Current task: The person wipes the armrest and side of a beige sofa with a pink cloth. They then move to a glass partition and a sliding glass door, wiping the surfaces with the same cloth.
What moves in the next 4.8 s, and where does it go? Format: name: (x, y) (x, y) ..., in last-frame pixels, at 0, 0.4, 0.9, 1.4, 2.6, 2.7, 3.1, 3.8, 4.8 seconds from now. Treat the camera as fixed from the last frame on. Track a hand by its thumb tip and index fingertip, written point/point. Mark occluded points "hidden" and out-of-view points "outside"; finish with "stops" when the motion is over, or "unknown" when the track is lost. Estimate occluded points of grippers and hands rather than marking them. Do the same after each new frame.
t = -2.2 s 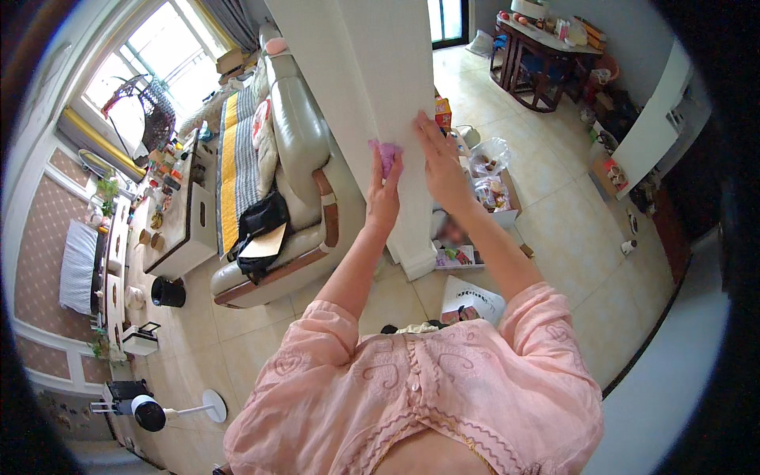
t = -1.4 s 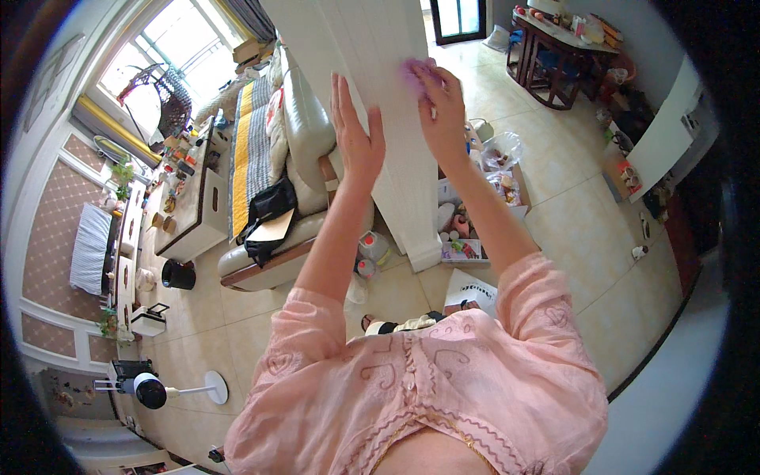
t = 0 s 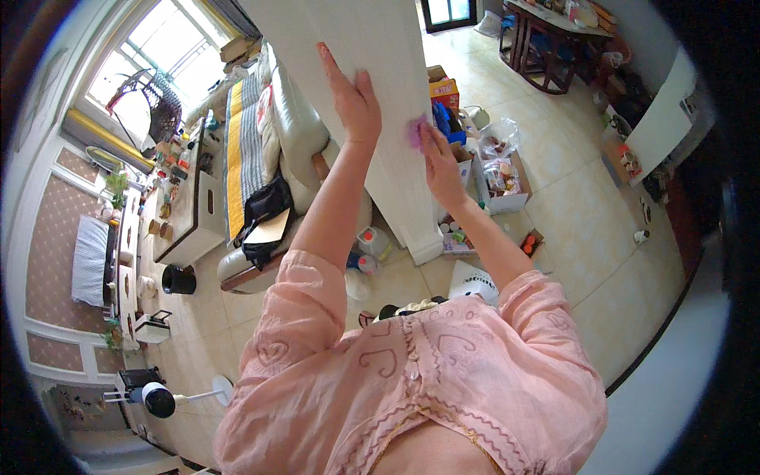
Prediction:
pink cloth: (418, 133) (416, 125) (379, 226) (320, 225) (306, 148) (305, 145) (312, 128) (304, 110) (297, 105)
left hand: (363, 73)/(321, 51) (393, 143)/(365, 121) (368, 225)/(367, 217) (309, 222)/(311, 221) (291, 153)/(292, 151) (291, 149)/(293, 148) (309, 136)/(300, 121) (312, 114)/(311, 106) (306, 110)/(306, 101)
right hand: (429, 155)/(422, 127) (418, 153)/(405, 129) (383, 228)/(377, 220) (318, 227)/(321, 218) (319, 135)/(319, 129) (320, 134)/(321, 127) (323, 126)/(328, 115) (326, 146)/(327, 126) (318, 133)/(323, 119)

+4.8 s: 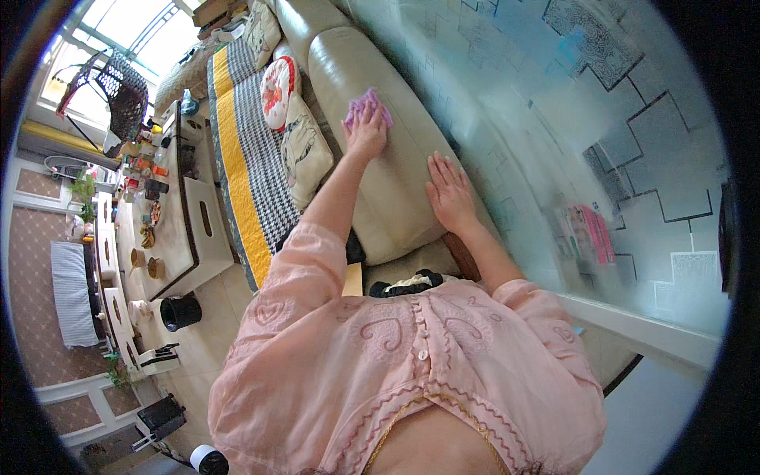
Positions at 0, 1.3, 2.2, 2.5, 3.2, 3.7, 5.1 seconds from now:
pink cloth: (366, 110) (412, 154) (410, 162) (424, 157) (408, 108) (454, 177) (461, 186)
left hand: (385, 124)/(381, 106) (423, 181)/(426, 160) (415, 187)/(423, 164) (426, 193)/(435, 164) (415, 167)/(394, 145) (412, 161)/(392, 140) unknown
right hand: (429, 186)/(434, 159) (438, 175)/(444, 153) (429, 191)/(437, 167) (427, 196)/(433, 170) (401, 125)/(401, 105) (453, 202)/(450, 183) (459, 212)/(456, 196)

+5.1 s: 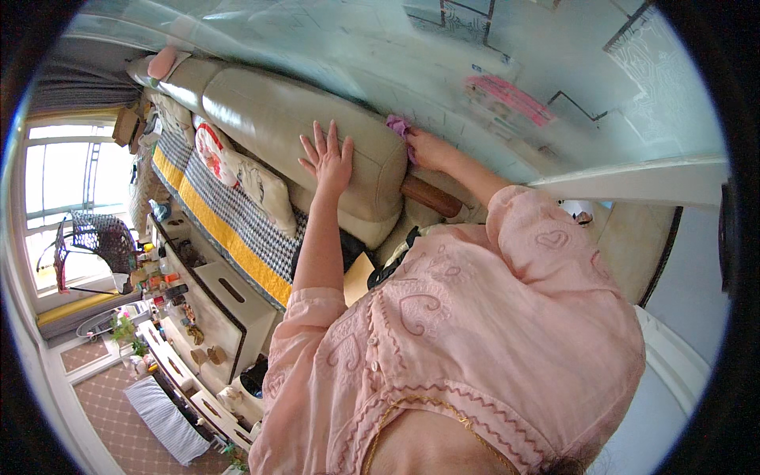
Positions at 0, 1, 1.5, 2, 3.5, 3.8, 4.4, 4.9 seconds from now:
pink cloth: (400, 129) (401, 136) (404, 131) (393, 117) (341, 109) (393, 144) (369, 138) (311, 122)
right hand: (414, 153)/(403, 141) (422, 128)/(403, 126) (414, 143)/(412, 124) (381, 121)/(388, 123) (358, 110)/(346, 110) (414, 149)/(395, 142) (389, 139)/(372, 139) (327, 122)/(318, 124)

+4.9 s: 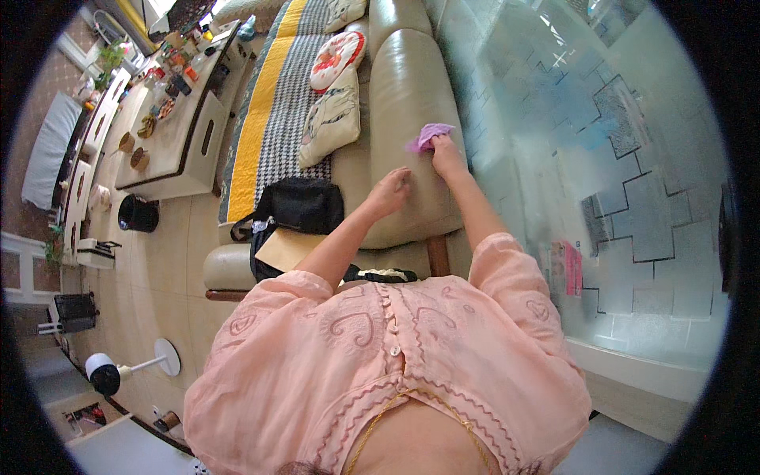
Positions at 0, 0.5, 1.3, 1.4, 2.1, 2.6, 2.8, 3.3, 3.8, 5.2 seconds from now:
pink cloth: (431, 137) (438, 202) (437, 249) (438, 253) (444, 276) (450, 241) (449, 264) (443, 260) (435, 253) (443, 162)
left hand: (406, 187)/(409, 171) (398, 196)/(395, 192) (392, 225)/(391, 219) (392, 227)/(391, 221) (374, 241)/(374, 234) (354, 270)/(355, 263) (347, 276)/(347, 270) (329, 277)/(329, 270) (359, 285)/(357, 276) (453, 184)/(430, 152)
right hand: (438, 149)/(431, 142) (450, 217)/(443, 202) (444, 264)/(440, 251) (442, 272)/(438, 259) (451, 290)/(450, 274) (458, 255)/(454, 240) (456, 276)/(454, 260) (450, 271)/(449, 255) (446, 265)/(435, 250) (439, 163)/(448, 142)

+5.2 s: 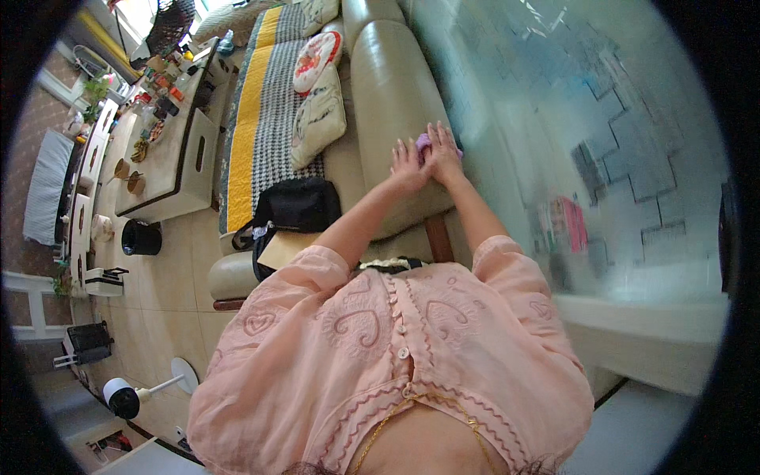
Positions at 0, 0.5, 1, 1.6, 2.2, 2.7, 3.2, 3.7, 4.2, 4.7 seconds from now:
pink cloth: (427, 145) (434, 153) (414, 135) (432, 160) (420, 116) (442, 168) (423, 116) (443, 156) (455, 157) (452, 149)
left hand: (440, 165)/(413, 136) (432, 187)/(391, 139) (429, 202)/(390, 147) (436, 188)/(390, 144) (438, 189)/(390, 147) (450, 190)/(400, 151) (453, 196)/(404, 153) (448, 210)/(404, 156) (442, 211)/(400, 159) (438, 213)/(397, 160)
right hand: (424, 147)/(430, 124) (432, 157)/(433, 132) (412, 139)/(416, 114) (437, 162)/(435, 139) (419, 119)/(423, 99) (448, 167)/(434, 145) (428, 117)/(418, 98) (450, 156)/(442, 131) (460, 157)/(458, 141) (455, 151)/(451, 143)

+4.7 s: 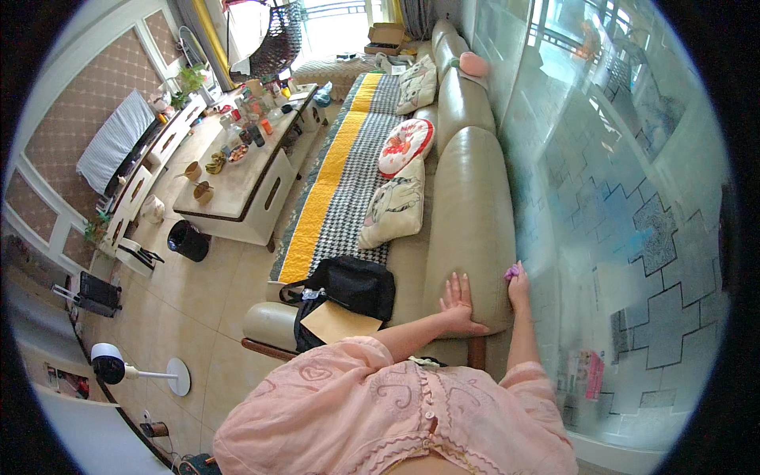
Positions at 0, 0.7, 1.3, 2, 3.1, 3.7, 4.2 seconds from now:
pink cloth: (513, 272) (493, 295) (483, 282) (506, 300) (487, 341) (470, 285) (479, 231)
right hand: (515, 275)/(513, 266) (494, 298)/(504, 275) (483, 282)/(492, 259) (507, 305)/(515, 288) (492, 347)/(506, 330) (477, 287)/(485, 263) (484, 235)/(482, 211)

